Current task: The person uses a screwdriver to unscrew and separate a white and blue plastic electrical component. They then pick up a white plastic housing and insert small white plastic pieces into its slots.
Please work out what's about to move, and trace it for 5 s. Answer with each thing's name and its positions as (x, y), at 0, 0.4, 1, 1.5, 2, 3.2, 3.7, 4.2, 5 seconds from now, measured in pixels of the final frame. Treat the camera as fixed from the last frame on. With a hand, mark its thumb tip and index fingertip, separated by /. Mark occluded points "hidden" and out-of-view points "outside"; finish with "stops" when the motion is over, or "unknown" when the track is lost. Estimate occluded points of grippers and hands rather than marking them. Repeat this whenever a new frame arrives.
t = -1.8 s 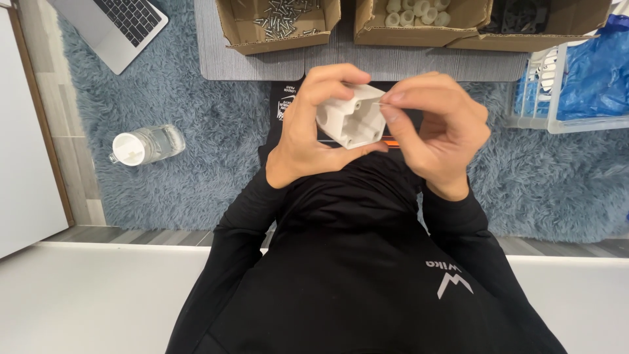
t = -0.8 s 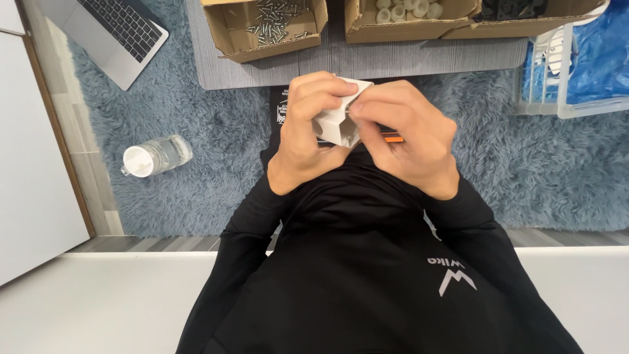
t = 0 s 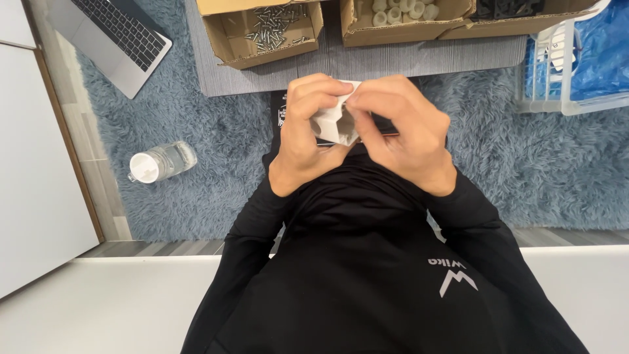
white plastic housing: (336, 115) (337, 115) (337, 113) (338, 112) (339, 110) (331, 110) (313, 105) (313, 111) (322, 109)
thin white plastic strip: hidden hidden hidden hidden hidden (384, 106) (376, 107) (372, 110) (354, 97)
left hand: (366, 117)/(335, 102) (371, 116)/(337, 103) (372, 116)/(337, 100) (375, 114)/(338, 97) (376, 114)/(341, 95) (330, 156)/(302, 75) (300, 139)/(315, 65) (272, 109)/(328, 64) (282, 78)/(344, 72)
right hand: (355, 98)/(354, 104) (355, 99)/(350, 101) (355, 101)/(352, 100) (356, 96)/(356, 95) (356, 96)/(355, 94) (385, 102)/(400, 99) (376, 102)/(389, 101) (374, 105)/(386, 104) (356, 93)/(363, 91)

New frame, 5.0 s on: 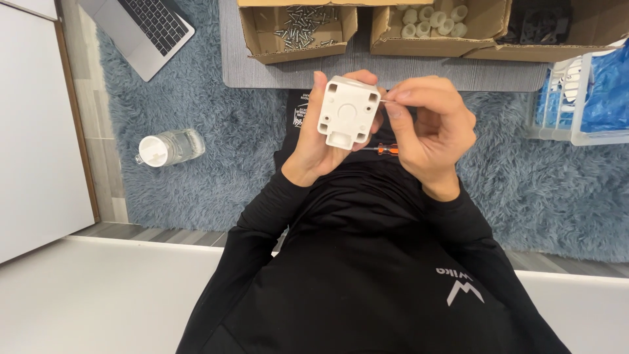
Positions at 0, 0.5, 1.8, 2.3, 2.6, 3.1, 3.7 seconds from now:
white plastic housing: (349, 111) (349, 111) (334, 96) (325, 77) (335, 82) (359, 99) (359, 92)
thin white plastic strip: (387, 101) (384, 102) hidden (447, 102) (435, 109) (415, 119) (373, 121)
left hand: (314, 75)/(375, 77) (313, 75)/(373, 74) (301, 65)/(352, 64) (299, 69)/(337, 46) (323, 111)/(325, 35) (369, 138)/(338, 65) (374, 131)/(336, 66)
right hand: (390, 98)/(398, 96) (383, 102)/(392, 102) (398, 116)/(411, 116) (450, 103)/(453, 94) (452, 105)/(456, 97) (417, 121)/(436, 117) (379, 115)/(387, 114)

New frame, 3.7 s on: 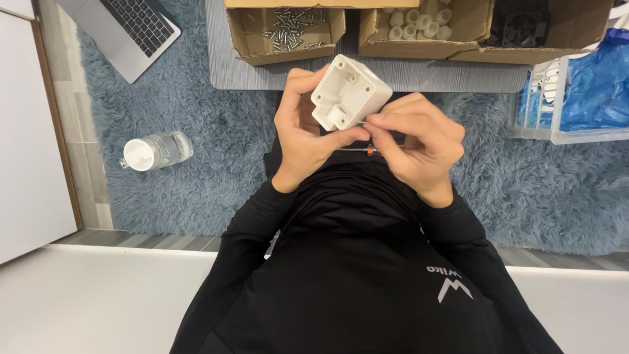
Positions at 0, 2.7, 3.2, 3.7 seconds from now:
thin white plastic strip: (364, 122) (431, 62) stops
left hand: (365, 132)/(326, 68) (490, 114)/(499, 96) (444, 124)/(448, 107) (430, 137)/(436, 123)

